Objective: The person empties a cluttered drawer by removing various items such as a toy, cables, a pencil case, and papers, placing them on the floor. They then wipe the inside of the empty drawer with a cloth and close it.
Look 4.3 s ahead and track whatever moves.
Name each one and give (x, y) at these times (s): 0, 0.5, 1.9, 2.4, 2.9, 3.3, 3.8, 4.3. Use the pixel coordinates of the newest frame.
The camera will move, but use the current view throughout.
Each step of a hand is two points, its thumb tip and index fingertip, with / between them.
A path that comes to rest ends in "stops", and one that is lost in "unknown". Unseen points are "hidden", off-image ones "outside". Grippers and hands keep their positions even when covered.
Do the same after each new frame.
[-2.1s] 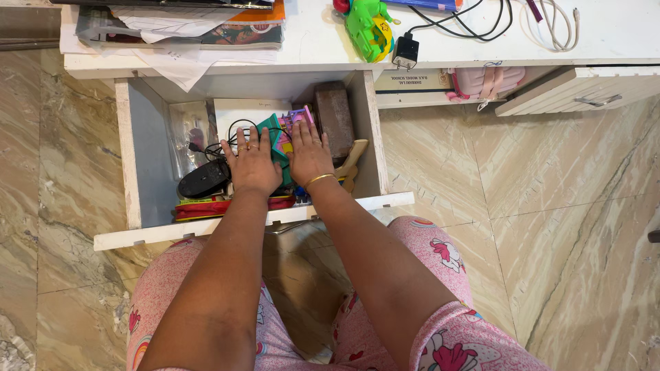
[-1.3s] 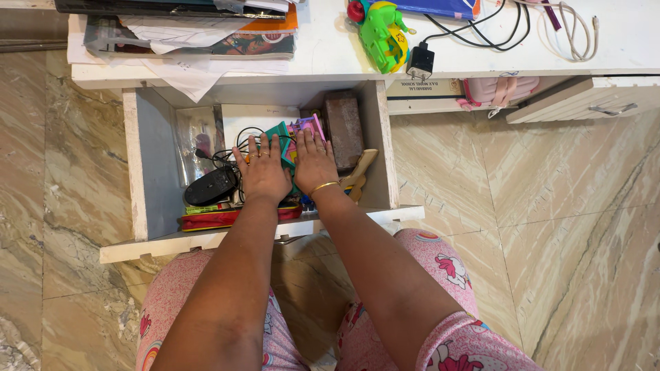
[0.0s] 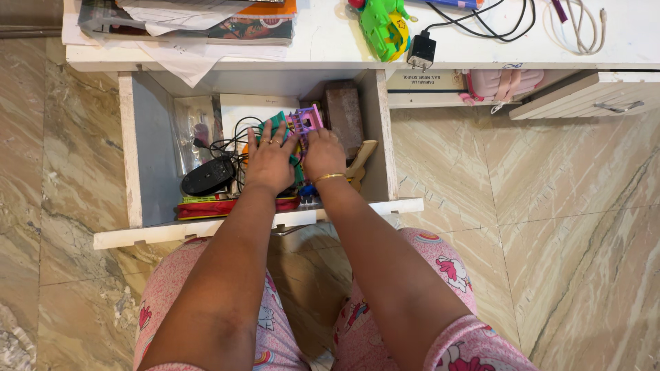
teal and pink toy house: (294, 134) (293, 133) (451, 144) (399, 161) (421, 162) (440, 163) (432, 164) (416, 161)
left hand: (286, 167)/(295, 135) (269, 147)/(280, 123) (310, 151)/(307, 123) (322, 158)/(322, 126) (448, 164)/(467, 134) (447, 156)/(453, 125) (430, 152)/(428, 149) (418, 149)/(415, 141)
right hand: (309, 150)/(311, 140) (302, 156)/(310, 143) (459, 166)/(458, 159) (401, 179)/(399, 177) (419, 171)/(418, 170) (433, 184)/(433, 182) (432, 173)/(421, 173) (409, 169)/(416, 169)

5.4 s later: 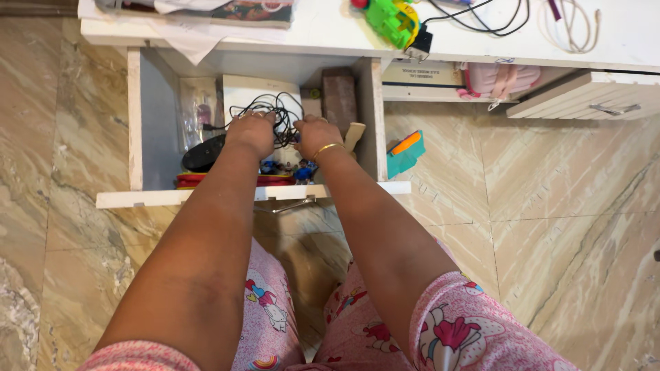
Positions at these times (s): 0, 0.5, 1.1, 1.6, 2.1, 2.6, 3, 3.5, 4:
wooden toy guitar: (353, 139) (353, 139) (353, 139) (353, 139) (353, 139) (353, 139) (338, 169) (311, 107) (315, 63)
left hand: (264, 139)/(271, 116) (268, 148)/(274, 125) (272, 140)/(277, 127) (275, 155)/(283, 142) (215, 170)/(218, 133) (227, 128)/(238, 98) (253, 119)/(262, 93) (289, 103)/(294, 56) (329, 47)/(341, 11)
right hand: (298, 150)/(296, 127) (289, 166)/(286, 133) (289, 154)/(294, 135) (293, 174)/(290, 150) (288, 174)/(282, 148) (349, 136)/(342, 111) (355, 150)/(355, 150) (346, 83)/(344, 88) (375, 36)/(380, 27)

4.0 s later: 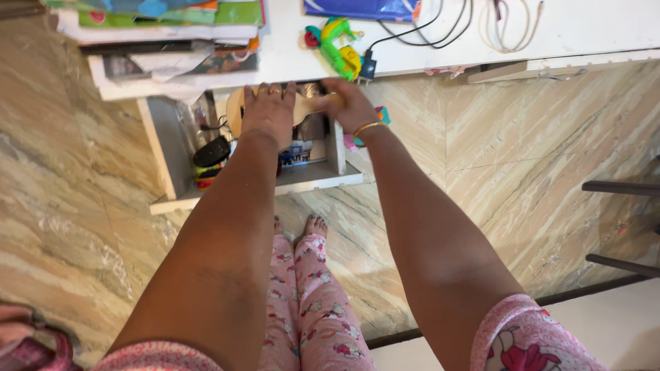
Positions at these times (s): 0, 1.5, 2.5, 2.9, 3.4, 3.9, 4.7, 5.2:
wooden toy guitar: (278, 108) (387, 147) stops
black wired mouse: (211, 153) (211, 153) (211, 153) (211, 153) (211, 153) (220, 154) (237, 148) (257, 143)
left hand: (284, 118)/(290, 78) (383, 167)/(386, 148) (260, 149)/(249, 119) (247, 150)/(238, 123) (245, 145)/(249, 110) (247, 150)/(245, 144) (240, 147)/(233, 144) (248, 124)/(252, 125)
right hand: (318, 101)/(324, 82) (389, 169)/(385, 168) (289, 145)/(291, 121) (277, 151)/(276, 132) (282, 154)/(280, 129) (297, 150)/(284, 129) (272, 150)/(265, 138) (260, 165)/(260, 137)

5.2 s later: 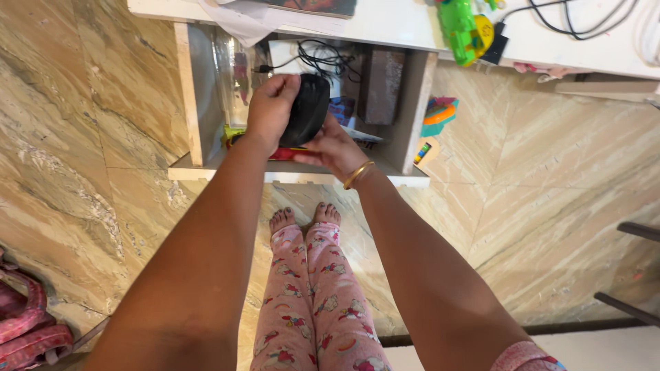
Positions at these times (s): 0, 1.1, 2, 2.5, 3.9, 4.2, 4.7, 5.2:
black wired mouse: (304, 109) outside (488, 137) (476, 147) hidden (425, 155) stops
black and red pencil case: (284, 153) (284, 153) (284, 153) (284, 153) (284, 153) (284, 153) (284, 153) (284, 138)
left hand: (301, 80)/(303, 82) (413, 120)/(391, 125) (521, 77)/(479, 88) (507, 112)/(490, 109) (464, 132)/(477, 120) (384, 104)/(388, 86) (270, 121)/(272, 93) (271, 155)/(275, 145)
right hand: (309, 142)/(310, 102) outside (527, 117)/(507, 115) (503, 133)/(500, 126) (463, 136)/(468, 127) (414, 108)/(417, 97) (321, 116)/(322, 99) (290, 156)/(297, 143)

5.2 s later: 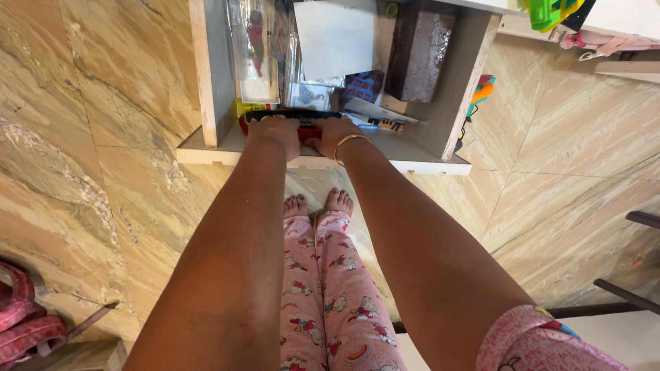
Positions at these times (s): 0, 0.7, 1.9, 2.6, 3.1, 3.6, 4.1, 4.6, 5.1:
black and red pencil case: (301, 124) (318, 140) (461, 112) (499, 132) (484, 114) stops
group photograph: (373, 113) (373, 113) (373, 113) (373, 113) (373, 113) (373, 113) (373, 113) (359, 109) (464, 110)
left hand: (289, 144)/(292, 132) (290, 154)/(302, 139) (504, 133)/(525, 115) (551, 144)/(574, 134) (526, 135)/(545, 119) (400, 105)/(417, 72) (306, 97)/(312, 65) (350, 110)/(352, 113) (479, 108)/(493, 98)
right hand: (308, 145)/(316, 130) (341, 159)/(339, 145) (554, 144)/(542, 135) (571, 173)/(561, 164) (519, 163)/(512, 162) (453, 118)/(457, 104) (389, 119)/(387, 95) (383, 116)/(373, 109) (517, 142)/(510, 118)

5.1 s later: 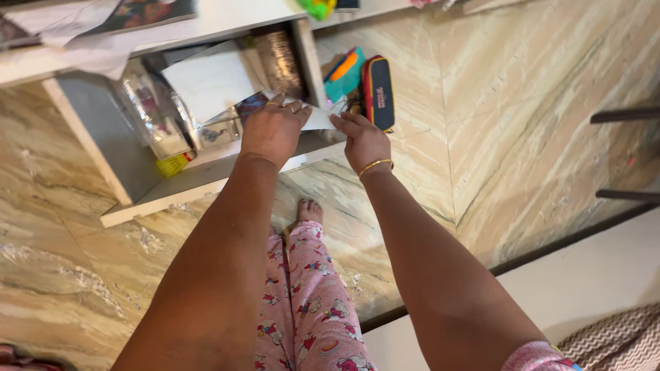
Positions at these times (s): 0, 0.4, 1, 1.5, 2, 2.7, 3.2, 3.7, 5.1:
group photograph: (312, 116) (363, 105) (379, 101) (379, 86) (366, 103) stops
white paper with clear plastic bag: (210, 80) (210, 80) (210, 80) (210, 80) (210, 80) (210, 80) (210, 80) (218, 86) (277, 84)
left hand: (292, 120)/(306, 106) (364, 120)/(384, 106) (380, 112)/(384, 90) (384, 106)/(389, 89) (304, 115)/(310, 77) (160, 169)/(149, 138) (192, 128)/(188, 97) (213, 117)/(197, 77) (253, 90)/(269, 76)
right hand: (351, 131)/(330, 116) (400, 136)/(394, 112) (391, 116)/(395, 102) (393, 105)/(402, 86) (339, 107)/(333, 77) (239, 146)/(231, 120) (234, 116)/(197, 88) (242, 116)/(221, 86) (307, 113)/(293, 88)

